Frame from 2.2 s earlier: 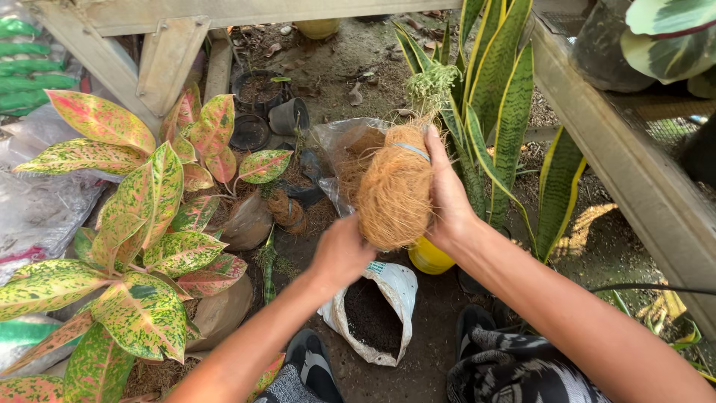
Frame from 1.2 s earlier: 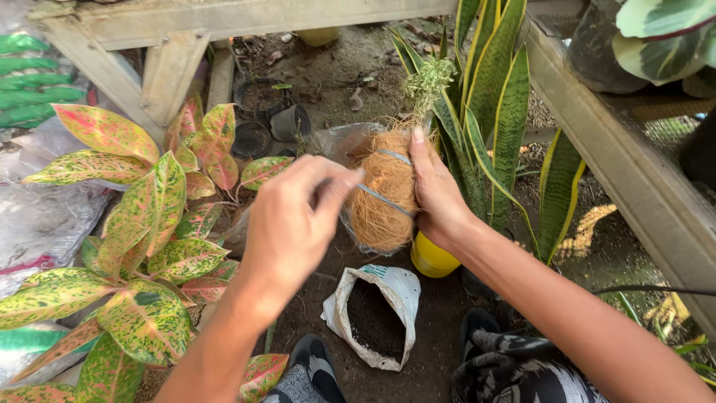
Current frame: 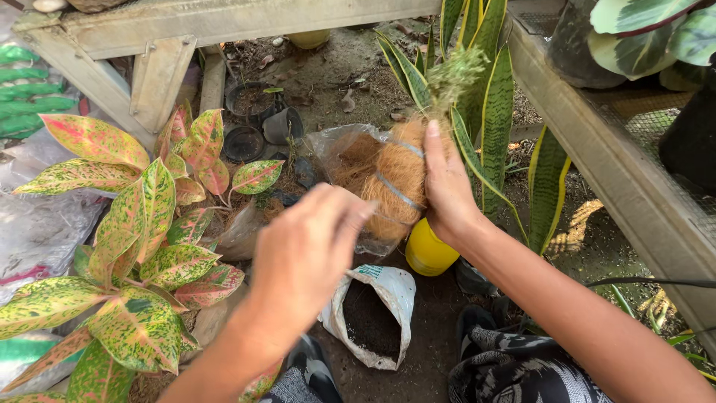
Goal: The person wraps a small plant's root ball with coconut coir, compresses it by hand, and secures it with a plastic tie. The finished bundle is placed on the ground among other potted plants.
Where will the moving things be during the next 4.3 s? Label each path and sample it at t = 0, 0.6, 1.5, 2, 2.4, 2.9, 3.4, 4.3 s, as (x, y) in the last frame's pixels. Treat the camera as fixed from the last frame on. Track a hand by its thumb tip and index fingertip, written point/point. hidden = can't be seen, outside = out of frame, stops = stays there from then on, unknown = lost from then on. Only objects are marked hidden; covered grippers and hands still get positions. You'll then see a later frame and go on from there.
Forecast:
coir-wrapped plant bundle: (401, 179) (372, 222) (385, 174) (392, 175) (360, 214) (381, 202) (374, 208) (393, 187)
blue-grey plastic tie: (396, 191) (371, 228) (380, 183) (388, 172) (354, 206) (380, 202) (375, 211) (384, 187)
left hand: (367, 208)/(356, 214) (326, 179)/(320, 180) (396, 236)/(399, 225) (382, 223)/(384, 220) (327, 174)/(330, 177) (341, 190)/(351, 195) (348, 203)/(370, 191) (369, 188)/(368, 190)
right hand: (434, 125)/(406, 130) (385, 161)/(350, 184) (455, 135)/(394, 134) (415, 144)/(399, 140) (388, 165)/(358, 156) (423, 146)/(388, 155) (409, 151)/(372, 163) (392, 179)/(399, 169)

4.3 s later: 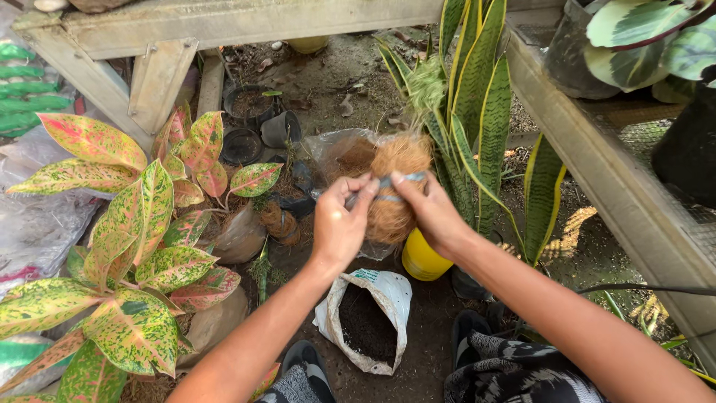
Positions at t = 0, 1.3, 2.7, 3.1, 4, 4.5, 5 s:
left hand: (373, 185)/(372, 188) (368, 215)/(382, 194) (372, 210)/(374, 200) (374, 211)/(376, 200) (378, 212)/(375, 205) (378, 207)/(380, 206) (355, 192)/(344, 180)
right hand: (396, 177)/(403, 167) (412, 176)/(401, 181) (409, 178)/(397, 185) (410, 175)/(399, 184) (402, 180)/(391, 188) (404, 180)/(395, 187) (382, 175)/(378, 174)

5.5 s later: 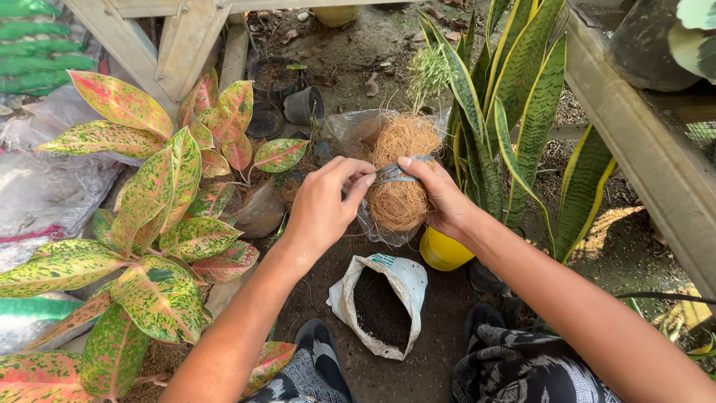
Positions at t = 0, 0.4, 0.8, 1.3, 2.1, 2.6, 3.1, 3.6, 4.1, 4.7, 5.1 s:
coir-wrapped plant bundle: (403, 170) (415, 170) (420, 170) (417, 171) (417, 173) (413, 184) (407, 176) (363, 164) (318, 208) (274, 240) (278, 221)
blue-grey plastic tie: (393, 174) (407, 178) (411, 176) (409, 176) (410, 178) (410, 196) (407, 180) (364, 172) (322, 207) (280, 251) (285, 233)
left hand: (370, 180)/(371, 170) (388, 197)/(384, 187) (393, 199)/(392, 185) (389, 199)/(392, 184) (390, 192)/(390, 181) (398, 215)/(376, 178) (379, 183)/(353, 149) (393, 198)/(354, 169) (338, 224)/(316, 197) (298, 257)/(262, 247) (300, 229)/(269, 225)
right hand: (405, 160)/(396, 165) (421, 163)/(407, 169) (426, 164)/(412, 166) (421, 165)/(412, 166) (420, 166)/(413, 169) (418, 180)/(406, 171) (404, 175)/(414, 153) (429, 165)/(407, 154) (369, 186)/(369, 187) (337, 268)/(345, 260) (301, 228)/(307, 224)

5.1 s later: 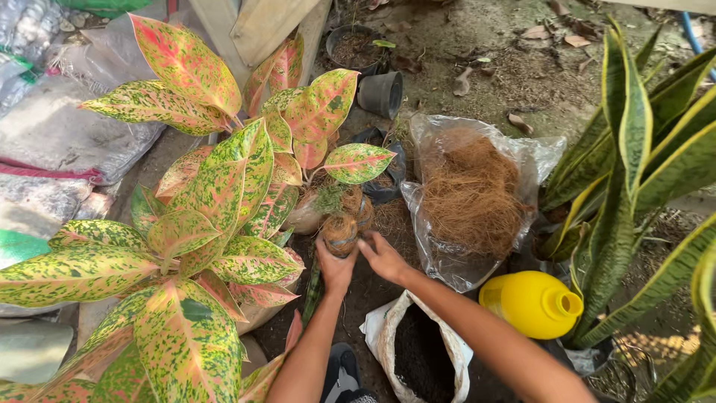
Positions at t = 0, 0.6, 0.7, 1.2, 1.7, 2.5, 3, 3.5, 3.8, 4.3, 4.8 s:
white bag of soil: (421, 350) (421, 350) (421, 350) (421, 350) (421, 350) (421, 350) (421, 350) (425, 340) (425, 340) (427, 331) (431, 322)
small green plant sprig: hidden hidden hidden (346, 258) (347, 266) (397, 250) (409, 238) (441, 279) (444, 299) (441, 319) (468, 293)
left hand: (360, 243)/(326, 229) (366, 236)/(332, 226) (366, 242)/(328, 226) (351, 288)/(343, 287) (351, 298)/(345, 297) (371, 294)/(371, 291) (369, 267)/(371, 259) (391, 315)/(391, 312) (394, 294)/(390, 296) (402, 308)/(395, 295) (406, 289)/(410, 269)
right hand: (362, 243)/(366, 235) (362, 221)/(363, 217) (362, 221)/(364, 216) (370, 246)/(374, 242) (389, 264)/(386, 256) (383, 288)/(380, 281) (412, 265)/(416, 265) (448, 310)/(448, 308) (446, 330)/(445, 330) (458, 351)/(447, 337) (476, 331)/(471, 318)

